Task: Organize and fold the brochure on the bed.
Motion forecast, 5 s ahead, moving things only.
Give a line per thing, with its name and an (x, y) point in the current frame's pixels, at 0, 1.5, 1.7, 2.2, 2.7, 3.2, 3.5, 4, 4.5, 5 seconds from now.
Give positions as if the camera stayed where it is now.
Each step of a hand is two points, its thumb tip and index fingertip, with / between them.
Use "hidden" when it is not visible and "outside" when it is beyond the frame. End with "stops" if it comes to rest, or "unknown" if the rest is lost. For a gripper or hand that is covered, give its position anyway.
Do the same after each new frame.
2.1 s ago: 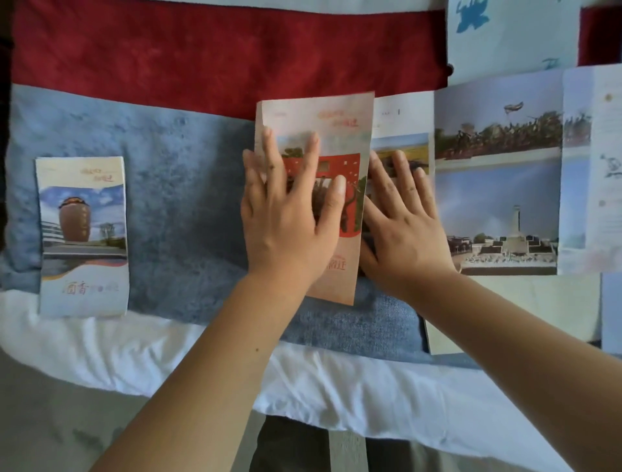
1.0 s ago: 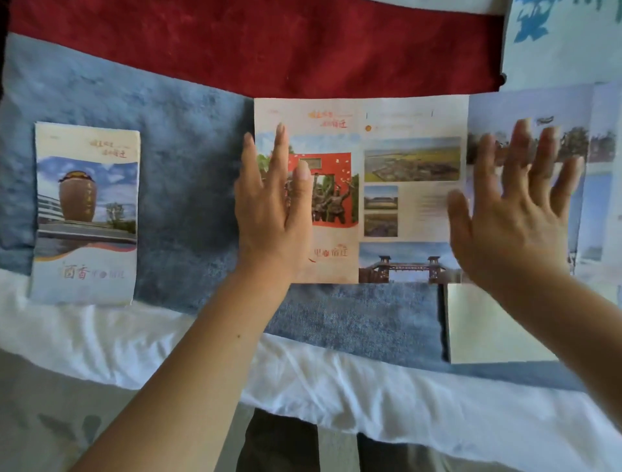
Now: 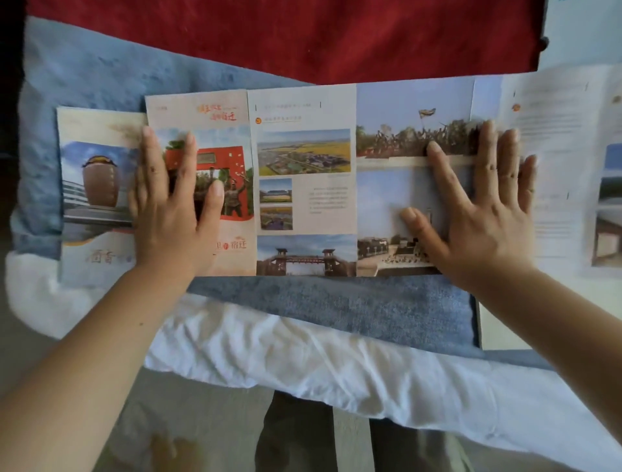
peach brochure with red gate cover: (413, 178) (421, 175) (441, 178) (502, 176) (493, 180) (356, 184) (332, 181) (353, 182) (368, 179) (419, 177)
left hand: (214, 182)/(186, 135) (272, 197)/(235, 128) (293, 196)/(254, 123) (427, 187)/(404, 109) (428, 187)/(402, 130) (304, 190)/(276, 136) (280, 181)/(226, 127) (324, 177)/(268, 100) (327, 190)/(287, 115) (426, 188)/(393, 101)
right hand: (410, 207)/(439, 143) (412, 209)/(433, 148) (463, 207)/(487, 146) (427, 202)/(449, 143) (505, 215)/(534, 159) (394, 221)/(417, 163) (368, 213)/(386, 157) (365, 216)/(378, 160) (377, 243)/(396, 177) (459, 221)/(497, 159)

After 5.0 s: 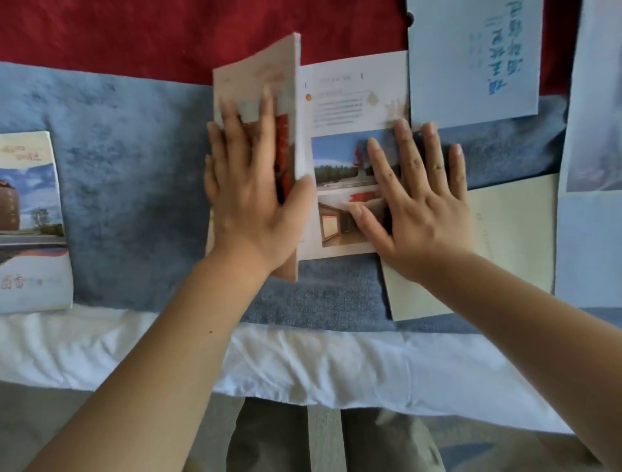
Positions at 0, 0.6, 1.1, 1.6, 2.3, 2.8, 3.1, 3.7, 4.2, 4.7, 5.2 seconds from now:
peach brochure with red gate cover: (306, 164) (363, 160) (359, 162) (358, 168) (206, 167) (28, 208) (30, 216) (23, 210) (57, 210) (38, 214) (16, 229)
left hand: (306, 173)/(260, 92) (415, 158)/(375, 103) (402, 162)/(374, 110) (350, 169)/(355, 126) (141, 184)/(147, 147) outside outside outside outside/(35, 226) (61, 247)/(16, 203) (311, 136)/(271, 88)
right hand: (358, 202)/(384, 137) (431, 184)/(449, 132) (426, 186)/(438, 134) (381, 186)/(385, 137) (196, 202)/(193, 155) (15, 276)/outside (11, 281)/(9, 234) (60, 229)/(3, 186) (47, 217)/(42, 184) (72, 225)/(37, 190) (365, 160)/(363, 101)

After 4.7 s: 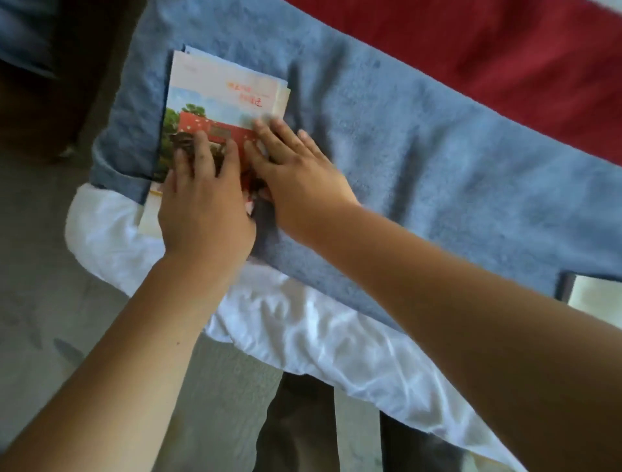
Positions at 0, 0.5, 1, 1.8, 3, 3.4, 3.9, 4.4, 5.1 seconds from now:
peach brochure with red gate cover: (219, 151) (198, 156) stops
blue brochure with horse statue cover: outside outside outside outside outside (587, 192) (571, 172) (557, 172) (577, 177)
left hand: (246, 194)/(224, 137) (551, 186)/(528, 125) outside outside (580, 149)/(604, 170) (453, 146)/(472, 95) (350, 110)/(328, 43) (351, 98)/(322, 37) (371, 51)/outside
right hand: (267, 179)/(248, 132) (590, 227)/(618, 173) outside outside (552, 280)/(574, 221) (483, 226)/(513, 174) (464, 198)/(493, 159) (371, 124)/(400, 75) (396, 83)/(430, 30)

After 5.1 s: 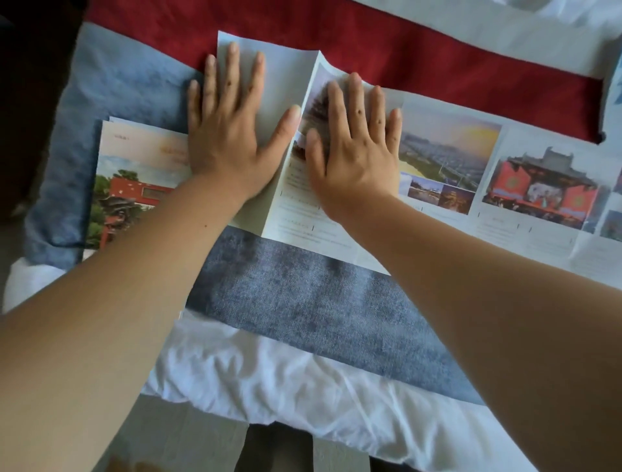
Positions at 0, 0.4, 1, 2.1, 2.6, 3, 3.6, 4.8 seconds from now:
blue brochure with horse statue cover: (476, 209) (482, 214) (574, 228) (437, 264) (386, 255) (408, 260) (461, 267) (468, 258)
left hand: (286, 108)/(253, 52) (335, 126)/(297, 72) (469, 180)/(437, 114) (355, 243)/(327, 183) (300, 237)/(238, 178) (328, 241)/(278, 177) (429, 252)/(386, 186) (491, 272)/(472, 213)
right hand: (316, 132)/(339, 82) (367, 164)/(361, 122) (534, 226)/(567, 177) (465, 288)/(476, 236) (408, 276)/(418, 225) (407, 274)/(416, 223) (541, 280)/(553, 241) (492, 267)/(504, 223)

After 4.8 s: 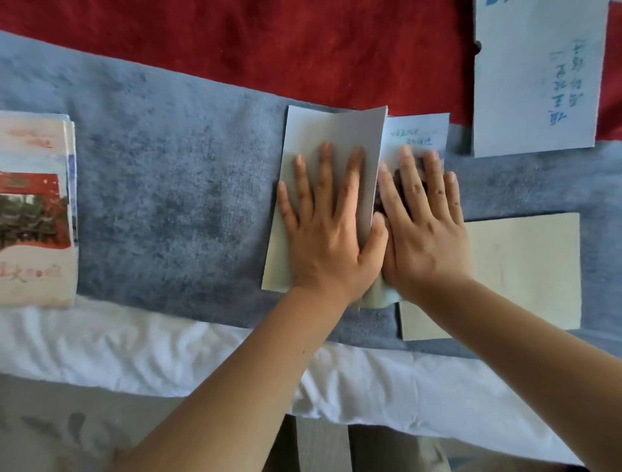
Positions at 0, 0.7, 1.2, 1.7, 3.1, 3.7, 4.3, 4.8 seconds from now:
blue brochure with horse statue cover: (358, 204) (44, 210) outside outside outside (112, 179) outside outside
left hand: (377, 215)/(352, 155) (250, 221)/(242, 163) (141, 218)/(158, 193) (80, 250)/(110, 213) (163, 250)/(104, 174) (244, 230)/(227, 187) (30, 251)/(23, 184) outside
right hand: (384, 210)/(391, 162) (300, 195)/(310, 140) (146, 218)/(165, 121) (93, 253)/(121, 187) (229, 264)/(231, 204) (247, 219)/(239, 173) (147, 229)/(145, 181) (62, 259)/(73, 217)

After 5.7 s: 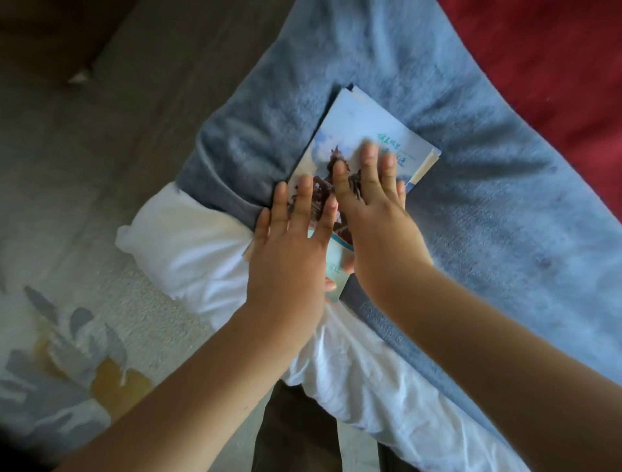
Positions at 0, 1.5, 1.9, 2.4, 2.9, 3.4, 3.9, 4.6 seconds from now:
blue brochure with horse statue cover: (345, 190) (323, 200) stops
white and teal paper sleeve: hidden outside outside outside outside (566, 319) outside outside
left hand: (338, 271)/(334, 186) outside outside outside outside (559, 367)/(547, 303) outside/(616, 322) outside
right hand: (339, 240)/(339, 152) outside outside outside outside (583, 304)/(579, 262) outside outside

